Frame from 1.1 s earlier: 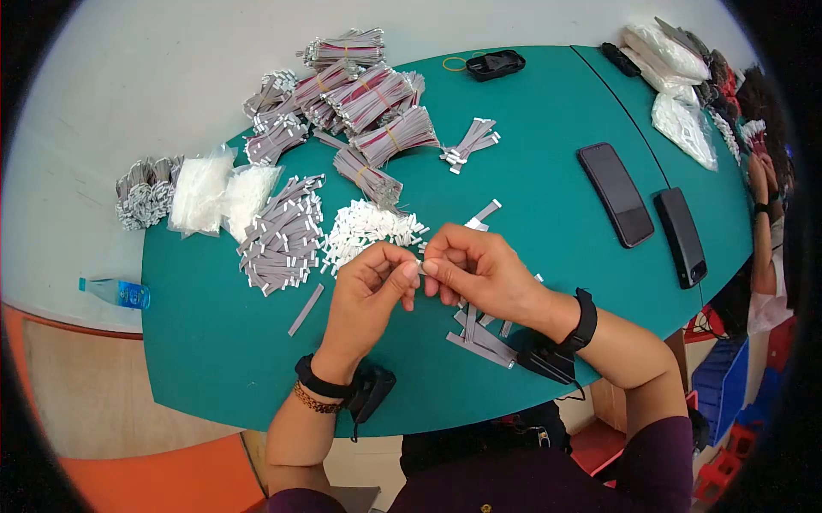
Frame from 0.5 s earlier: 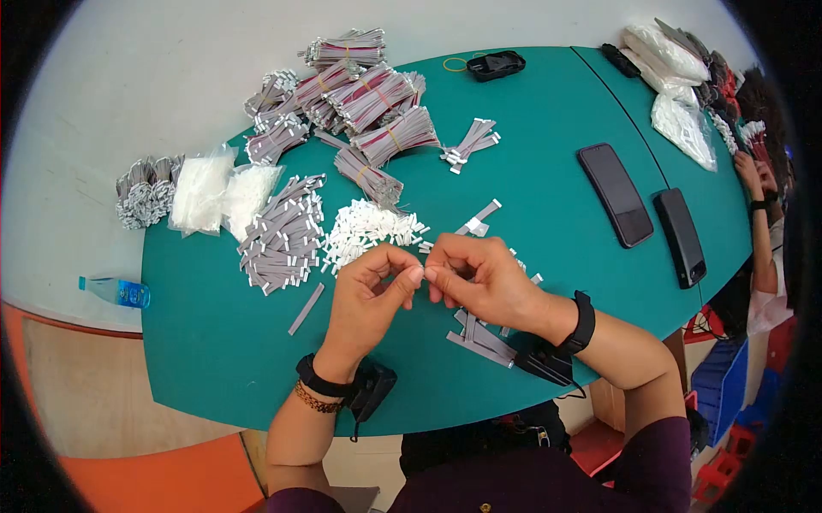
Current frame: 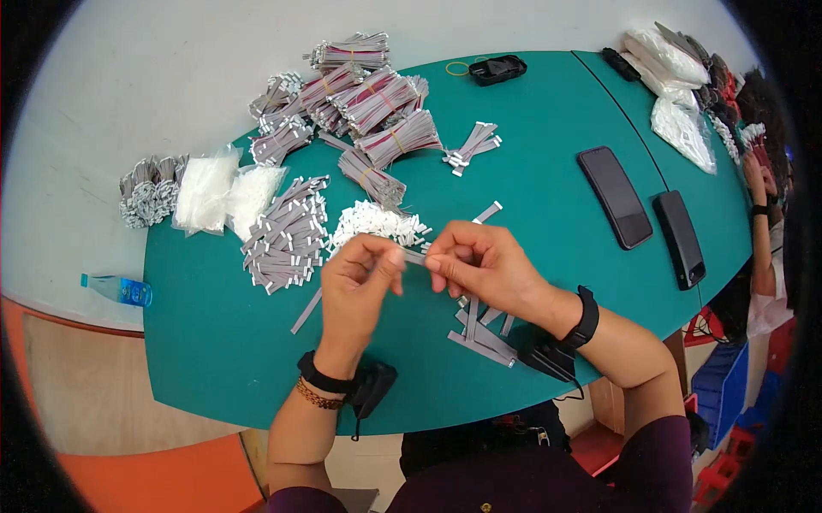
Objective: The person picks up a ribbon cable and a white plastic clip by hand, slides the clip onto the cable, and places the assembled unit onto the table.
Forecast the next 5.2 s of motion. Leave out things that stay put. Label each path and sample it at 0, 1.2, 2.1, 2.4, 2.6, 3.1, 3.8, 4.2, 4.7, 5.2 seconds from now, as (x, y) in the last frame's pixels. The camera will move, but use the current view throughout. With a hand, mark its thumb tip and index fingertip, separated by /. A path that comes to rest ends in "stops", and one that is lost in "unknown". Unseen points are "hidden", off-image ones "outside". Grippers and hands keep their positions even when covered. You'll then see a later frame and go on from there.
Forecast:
grey ribbon cable: (415, 258) (424, 262) (422, 260) (424, 256) (425, 256) (424, 261) (432, 256) (428, 259) (427, 262) (423, 266)
white plastic clip: hidden hidden hidden hidden hidden hidden hidden (367, 256) (401, 259) (411, 262)
left hand: (399, 253)/(398, 257) (418, 266)/(417, 261) (415, 264)/(415, 262) (418, 264)/(416, 259) (420, 267)/(419, 260) (414, 263)/(417, 262) (351, 256)/(351, 244) (364, 261)/(364, 250) (397, 262)/(398, 258) (408, 268)/(414, 251)

